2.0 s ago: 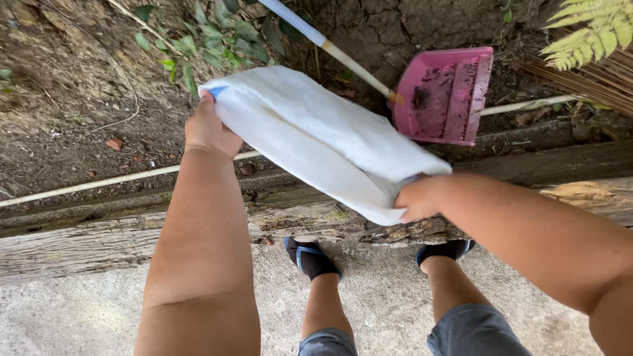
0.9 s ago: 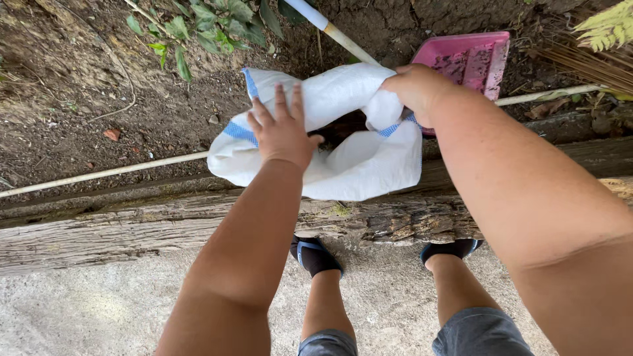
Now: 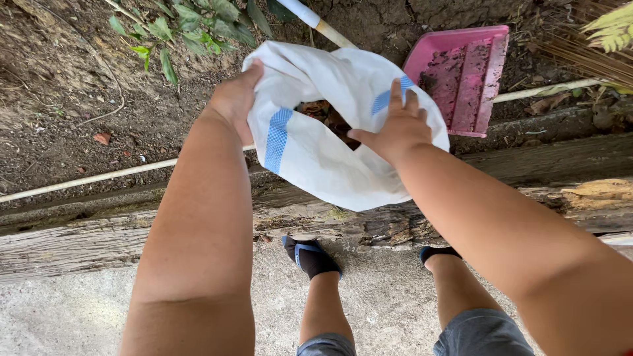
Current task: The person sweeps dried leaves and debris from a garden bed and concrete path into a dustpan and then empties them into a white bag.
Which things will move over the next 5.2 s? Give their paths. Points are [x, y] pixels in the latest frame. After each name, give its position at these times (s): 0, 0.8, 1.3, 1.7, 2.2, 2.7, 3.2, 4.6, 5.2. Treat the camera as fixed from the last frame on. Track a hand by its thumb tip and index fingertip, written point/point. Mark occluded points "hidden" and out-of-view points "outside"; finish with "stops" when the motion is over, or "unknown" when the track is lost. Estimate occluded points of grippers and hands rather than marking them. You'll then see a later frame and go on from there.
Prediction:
white woven sack with blue stripes: [341, 124] [291, 118] [303, 117] [314, 114] [298, 120] [296, 114] [291, 116] [291, 128] [291, 128]
left hand: [258, 62]/[274, 80] [297, 130]/[234, 138] [225, 159]/[226, 148] [212, 158]/[212, 164] [218, 167]/[216, 167] [288, 148]/[300, 127] [258, 172]/[275, 110] [253, 222]/[251, 220] [264, 246]/[254, 237]
right hand: [353, 130]/[393, 77] [360, 108]/[337, 116] [424, 89]/[407, 84] [429, 67]/[410, 68] [373, 66]/[397, 34] [348, 152]/[331, 159] [324, 136]/[328, 94] [383, 215]/[383, 206] [337, 259]/[335, 248]

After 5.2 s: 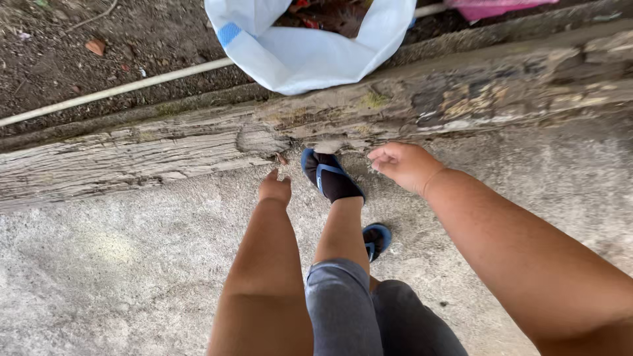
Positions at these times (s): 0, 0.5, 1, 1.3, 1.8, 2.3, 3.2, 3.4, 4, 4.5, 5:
pink long-handled dustpan: [494, 8] [494, 8] [494, 8] [494, 8] [494, 8] [494, 8] [494, 8] outside outside outside outside
small brown dried leaf: [282, 159] [284, 157] [295, 165] [320, 64] hidden hidden hidden hidden hidden hidden hidden
left hand: [286, 178]/[274, 171] [293, 169]/[283, 160] [286, 162]/[287, 159] [299, 82]/[286, 70] [345, 6]/[345, 7] outside outside outside outside outside outside
right hand: [373, 166]/[370, 158] [347, 171]/[341, 165] [345, 162]/[341, 154] [388, 141]/[381, 136] [541, 64]/[530, 68] [547, 17]/[537, 22] outside outside outside outside unknown

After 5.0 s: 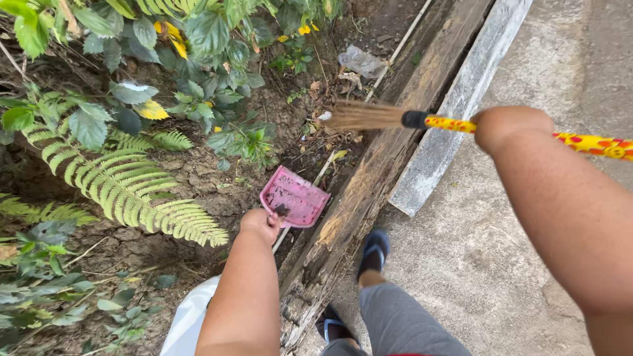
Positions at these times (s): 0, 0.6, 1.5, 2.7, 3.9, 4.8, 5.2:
pink long-handled dustpan: [294, 198] [321, 164] [344, 135] [341, 132] [340, 131] [342, 135] [342, 142]
stick broom with yellow flowered handle: [415, 120] [501, 33] outside [479, 40] outside outside [473, 10]
crumpled clear plastic bag: [361, 61] [361, 61] [414, 11] [402, 13] [425, 9] [415, 13] [410, 15]
pile of dried leaves and twigs: [331, 133] [331, 133] [331, 133] [406, 47] [394, 67] stops
left hand: [270, 218]/[270, 213] [305, 166]/[306, 162] [341, 131]/[343, 128] [334, 124]/[331, 124] [334, 125]/[336, 124] [339, 124]/[342, 123] [334, 143]/[339, 143]
right hand: [486, 132]/[480, 131] [581, 50]/[570, 52] outside [533, 52]/[524, 58] outside [505, 6]/[501, 7] [521, 21]/[503, 25]

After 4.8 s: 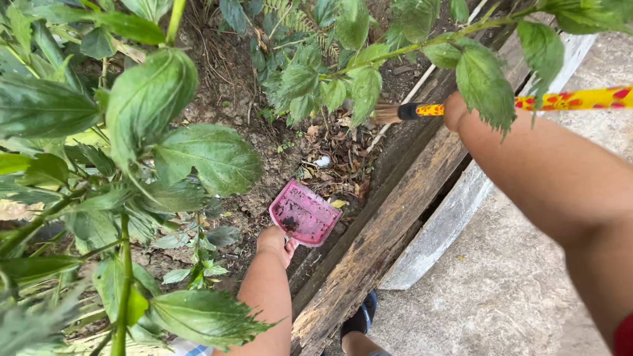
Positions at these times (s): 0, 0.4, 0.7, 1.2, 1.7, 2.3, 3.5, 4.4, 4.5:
pink long-handled dustpan: [305, 214] [307, 221] [312, 221] [306, 239] [314, 237] [317, 242] [309, 230] [307, 223] [308, 224]
stick broom with yellow flowered handle: [408, 112] [398, 154] [403, 163] [416, 163] [425, 169] [423, 224] [442, 172] [481, 147] [492, 130]
crumpled clear plastic bag: [350, 127] [339, 137] [331, 147] [357, 149] [357, 149] [305, 262] [291, 222] [289, 215] [290, 217]
small white scrap: [322, 161] [322, 161] [322, 161] [322, 161] [322, 161] [322, 161] [320, 181] hidden hidden
pile of dried leaves and twigs: [338, 168] [338, 168] [331, 185] [342, 197] [342, 197] [346, 212] [337, 194] [335, 182] [335, 182]
left hand: [283, 228]/[287, 227] [284, 243]/[288, 242] [285, 235]/[286, 236] [282, 237]/[286, 240] [290, 238]/[294, 244] [295, 238]/[300, 245] [288, 227]/[294, 234] stops
right hand: [456, 115]/[455, 111] [464, 159]/[448, 153] [475, 173]/[453, 158] [445, 197]/[450, 170] [440, 188]/[445, 165] [468, 246]/[439, 213] [503, 184]/[461, 161] [554, 160]/[527, 139] [568, 142]/[540, 129]

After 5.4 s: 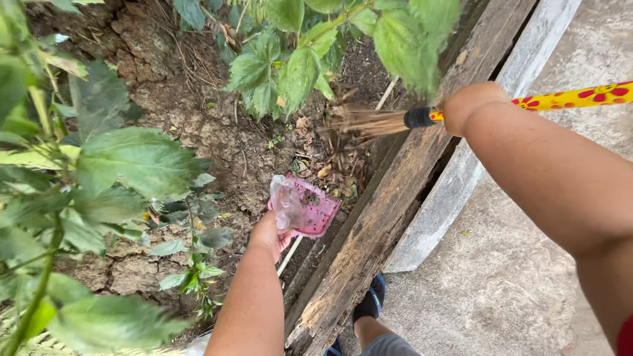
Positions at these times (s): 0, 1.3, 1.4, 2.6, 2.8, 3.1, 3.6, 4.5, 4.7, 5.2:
pink long-handled dustpan: [306, 207] [310, 222] [310, 223] [311, 227] [310, 231] [308, 232] [306, 234] [302, 251] [299, 256] [306, 242]
stick broom with yellow flowered handle: [418, 118] [455, 255] [449, 262] [412, 208] [413, 219] [427, 227] [435, 236] [403, 265] [422, 271] [499, 229]
crumpled clear plastic bag: [286, 202] [297, 209] [297, 208] [300, 214] [296, 216] [295, 219] [295, 220] [290, 234] [287, 239] [296, 228]
pile of dried leaves and twigs: [334, 158] [337, 206] [337, 207] [328, 199] [323, 218] [320, 224] [324, 220] hidden hidden [317, 237]
left hand: [275, 211]/[284, 215] [294, 228]/[298, 233] [293, 228]/[298, 232] [290, 233]/[299, 239] [290, 234]/[298, 240] [289, 235]/[298, 241] [288, 237]/[297, 244] [284, 254]/[286, 252] [286, 255]/[283, 254] [288, 249]/[284, 247]
right hand: [458, 120]/[459, 118] [550, 269]/[492, 239] [545, 281]/[488, 251] [454, 222]/[430, 200] [474, 239]/[437, 211] [500, 250]/[455, 221] [506, 255]/[463, 232] [484, 289]/[448, 263] [514, 294]/[479, 269] [631, 248]/[596, 228]

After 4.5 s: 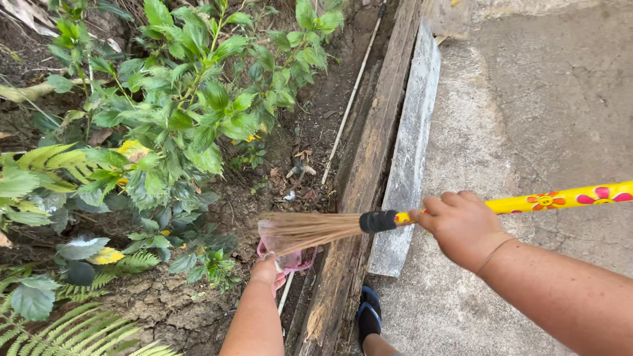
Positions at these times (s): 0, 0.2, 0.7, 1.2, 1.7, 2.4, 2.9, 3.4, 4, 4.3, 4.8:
pink long-handled dustpan: [289, 249] [286, 255] [291, 240] [294, 226] [296, 225] [296, 221] [304, 229] [312, 216] [304, 198] [286, 189] [293, 178]
stick broom with yellow flowered handle: [378, 222] [392, 222] [442, 185] [478, 138] [442, 97] [422, 144] [355, 165] [283, 186] [260, 192] [235, 186] [242, 177]
crumpled clear plastic bag: [275, 237] [273, 243] [280, 231] [282, 217] [284, 214] [283, 212] [276, 215] [283, 205] [291, 193] [278, 188] [287, 177]
pile of dried leaves and twigs: hidden hidden [306, 218] [324, 192] [324, 192] [311, 202] hidden hidden [310, 169] stops
left hand: [272, 253]/[274, 253] [274, 256]/[270, 256] [276, 248]/[272, 248] [265, 236]/[268, 237] [273, 242]/[267, 240] [272, 236]/[264, 236] [293, 231]/[263, 217] [306, 201]/[268, 189] [278, 187]/[246, 193] [255, 179]/[221, 186] [263, 171]/[238, 179]
right hand: [437, 226]/[410, 213] [456, 222]/[431, 211] [521, 178]/[501, 171] [548, 143]/[541, 129] [495, 99]/[467, 90] [482, 130]/[467, 119] [398, 152]/[384, 145] [298, 172]/[298, 166] [339, 182]/[333, 184] [335, 163]/[333, 167] [317, 169]/[305, 167]

